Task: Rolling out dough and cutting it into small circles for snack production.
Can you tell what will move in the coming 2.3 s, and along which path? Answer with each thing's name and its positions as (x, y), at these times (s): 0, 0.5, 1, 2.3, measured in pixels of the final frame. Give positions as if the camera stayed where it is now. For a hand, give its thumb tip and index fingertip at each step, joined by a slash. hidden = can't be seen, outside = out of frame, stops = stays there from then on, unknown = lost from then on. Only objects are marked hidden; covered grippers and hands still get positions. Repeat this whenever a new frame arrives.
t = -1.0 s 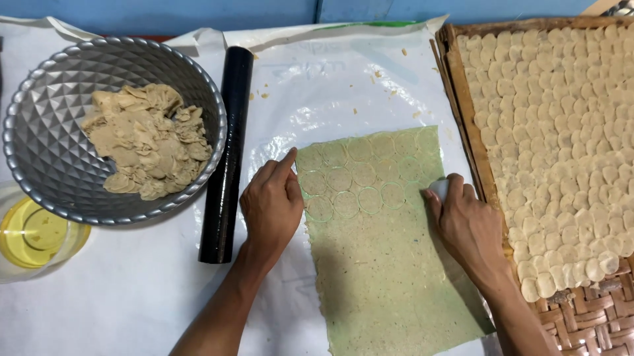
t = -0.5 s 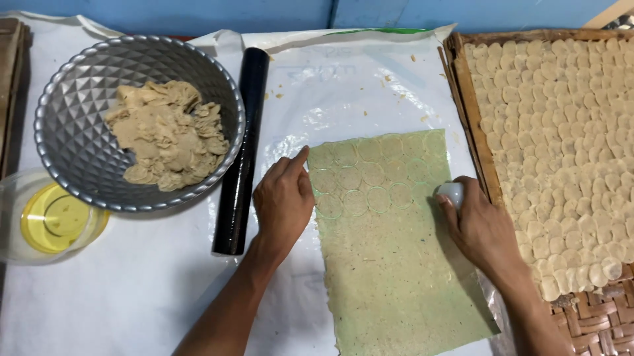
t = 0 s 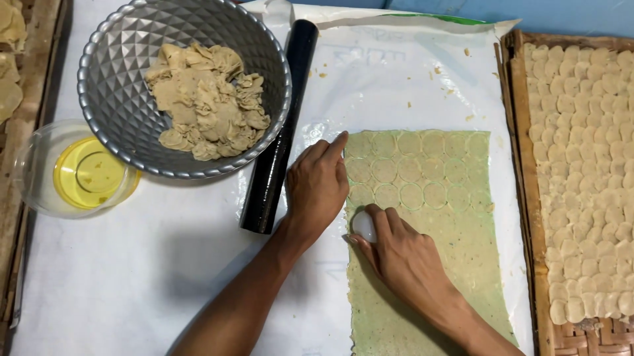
small white round dough cutter: (365, 225) (360, 218) (386, 220) (414, 222)
right hand: (355, 236)/(373, 206) (346, 225)/(371, 206) (380, 227)/(394, 208) (408, 228)/(422, 216)

